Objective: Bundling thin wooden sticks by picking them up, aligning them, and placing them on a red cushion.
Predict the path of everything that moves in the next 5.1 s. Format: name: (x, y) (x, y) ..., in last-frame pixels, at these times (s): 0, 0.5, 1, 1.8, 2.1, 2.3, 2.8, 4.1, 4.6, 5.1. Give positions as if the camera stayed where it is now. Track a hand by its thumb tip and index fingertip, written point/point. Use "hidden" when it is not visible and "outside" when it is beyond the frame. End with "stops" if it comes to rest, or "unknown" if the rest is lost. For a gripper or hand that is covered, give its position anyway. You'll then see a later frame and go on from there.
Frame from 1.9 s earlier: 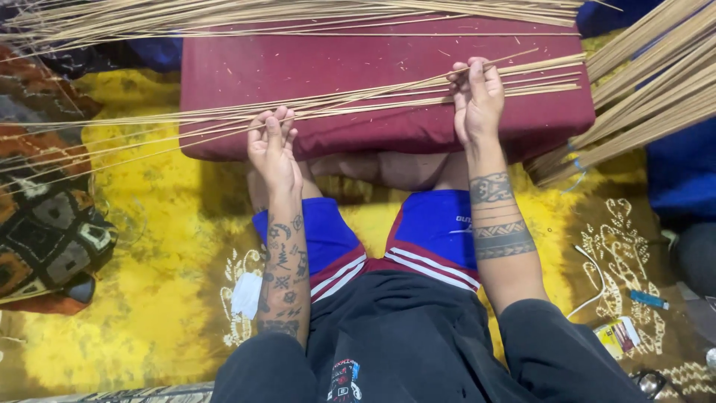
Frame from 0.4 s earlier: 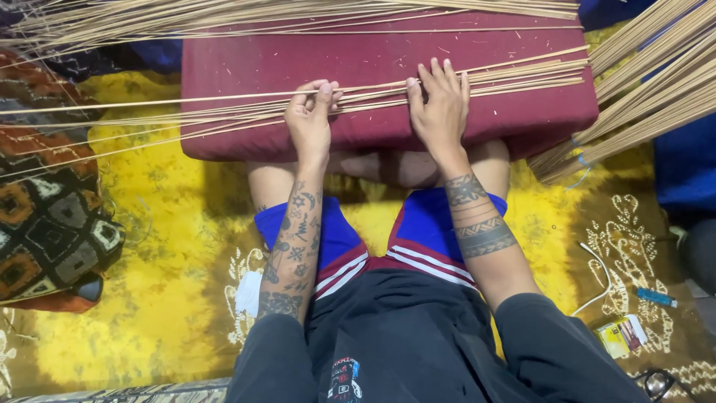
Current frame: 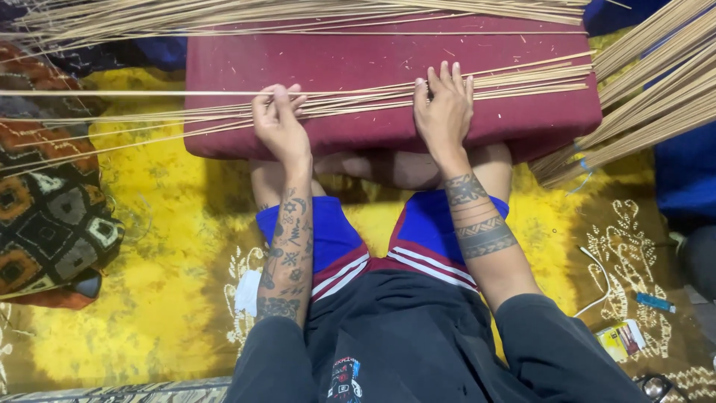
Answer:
single thin wooden stick: (338, 32) (338, 32) (338, 32) (338, 32) (338, 32) (338, 32) (338, 32) (316, 69) (330, 68) (333, 72)
left hand: (276, 89)/(279, 89) (296, 78)/(315, 116) (362, 105)/(360, 86) (365, 104)/(364, 95) (363, 103)/(363, 95) (362, 105)/(363, 95) (361, 104)/(363, 96) (302, 66)/(309, 67) (275, 59)/(284, 53) (217, 83)/(236, 78)
right hand: (419, 80)/(430, 69) (419, 81)/(429, 67) (419, 85)/(427, 69) (586, 69)/(604, 50) (576, 67)/(605, 51) (566, 66)/(599, 46) (464, 53)/(498, 21) (383, 49)/(398, 67) (384, 50)/(397, 67) (371, 64)/(384, 69)

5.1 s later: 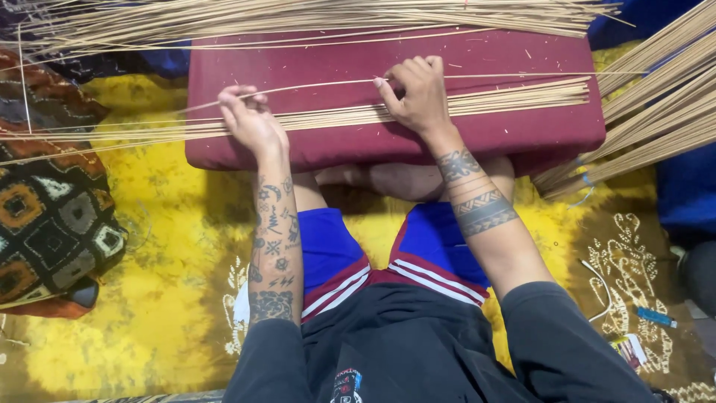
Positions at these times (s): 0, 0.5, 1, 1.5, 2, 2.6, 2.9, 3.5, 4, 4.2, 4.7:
left hand: (220, 96)/(239, 91) (248, 77)/(263, 68) (246, 77)/(251, 61) (283, 79)/(285, 73) (281, 77)/(287, 81) (302, 81)/(302, 84) (305, 84)/(308, 86) (309, 83)/(309, 86) (281, 79)/(289, 81) (302, 82)/(302, 84) (278, 77)/(286, 79)

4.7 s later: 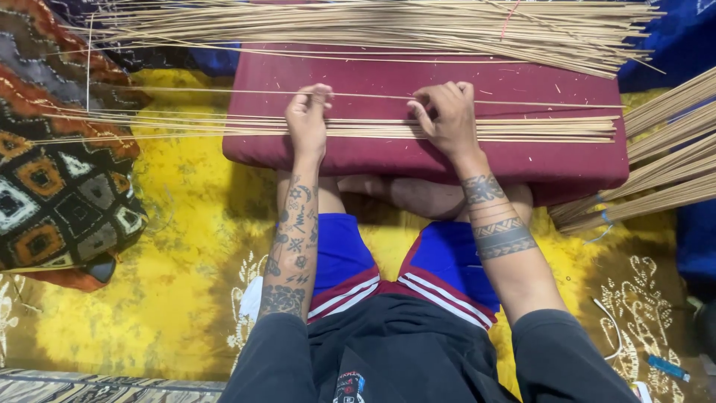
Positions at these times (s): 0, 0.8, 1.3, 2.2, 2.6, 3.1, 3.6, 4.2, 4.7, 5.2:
single thin wooden stick: (358, 95) (314, 90) (300, 89) (333, 94) (336, 94) (336, 94) (339, 117) hidden hidden hidden
single thin wooden stick: (327, 57) (327, 57) (327, 57) (327, 57) (327, 57) (327, 57) (327, 57) (327, 57) (346, 81) (416, 104)
left hand: (321, 86)/(328, 88) (306, 84)/(316, 88) (294, 83)/(309, 85) (309, 86)/(322, 85) (319, 87)/(321, 82) (297, 98)/(246, 101) (381, 121)/(373, 121) (384, 83)/(379, 54) (375, 72)/(371, 82) (411, 107)/(416, 103)
right hand: (409, 103)/(414, 98) (415, 96)/(422, 93) (416, 95)/(422, 88) (407, 107)/(423, 111) (411, 106)/(421, 110) (414, 104)/(424, 110) (415, 104)/(422, 108) (418, 106)/(418, 102) (428, 88)/(430, 107) (437, 87)/(433, 96)

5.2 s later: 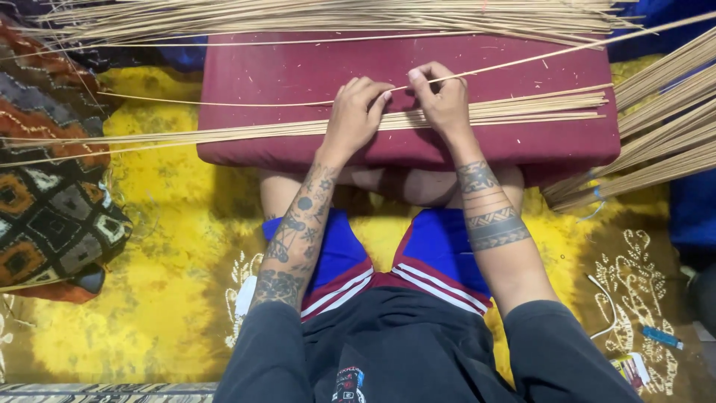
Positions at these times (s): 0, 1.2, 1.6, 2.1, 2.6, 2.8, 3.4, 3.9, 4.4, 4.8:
single thin wooden stick: (397, 88) (476, 158) (499, 181) (461, 157) (454, 132) (459, 135) (488, 113) (460, 89) (449, 88) (443, 87)
left hand: (388, 94)/(394, 89) (386, 100)/(394, 97) (374, 94)/(385, 82) (319, 67)/(301, 53) (302, 64)/(303, 65) (303, 64)/(308, 53) (318, 66)/(322, 57) (298, 67)/(303, 59) (301, 70)/(304, 65) (314, 70)/(317, 71)
right hand: (414, 71)/(411, 81) (391, 102)/(397, 103) (392, 103)/(401, 106) (389, 106)/(388, 110) (405, 110)/(390, 104) (407, 102)/(391, 106) (434, 71)/(403, 86) (471, 60)/(422, 74) stops

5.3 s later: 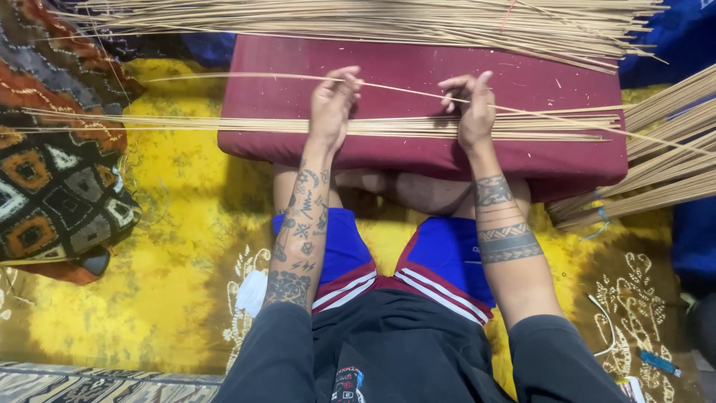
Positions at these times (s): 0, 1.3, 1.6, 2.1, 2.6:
single thin wooden stick: (436, 96) (381, 77) (324, 81) (360, 97) (362, 105)
left hand: (352, 80)/(354, 73) (352, 70)/(352, 68) (306, 76)/(314, 78) (291, 98)/(266, 97) (372, 122)/(369, 111)
right hand: (489, 76)/(441, 87) (461, 82)/(441, 104) (430, 99)/(431, 98) (417, 99)/(419, 104) (416, 109)/(419, 106)

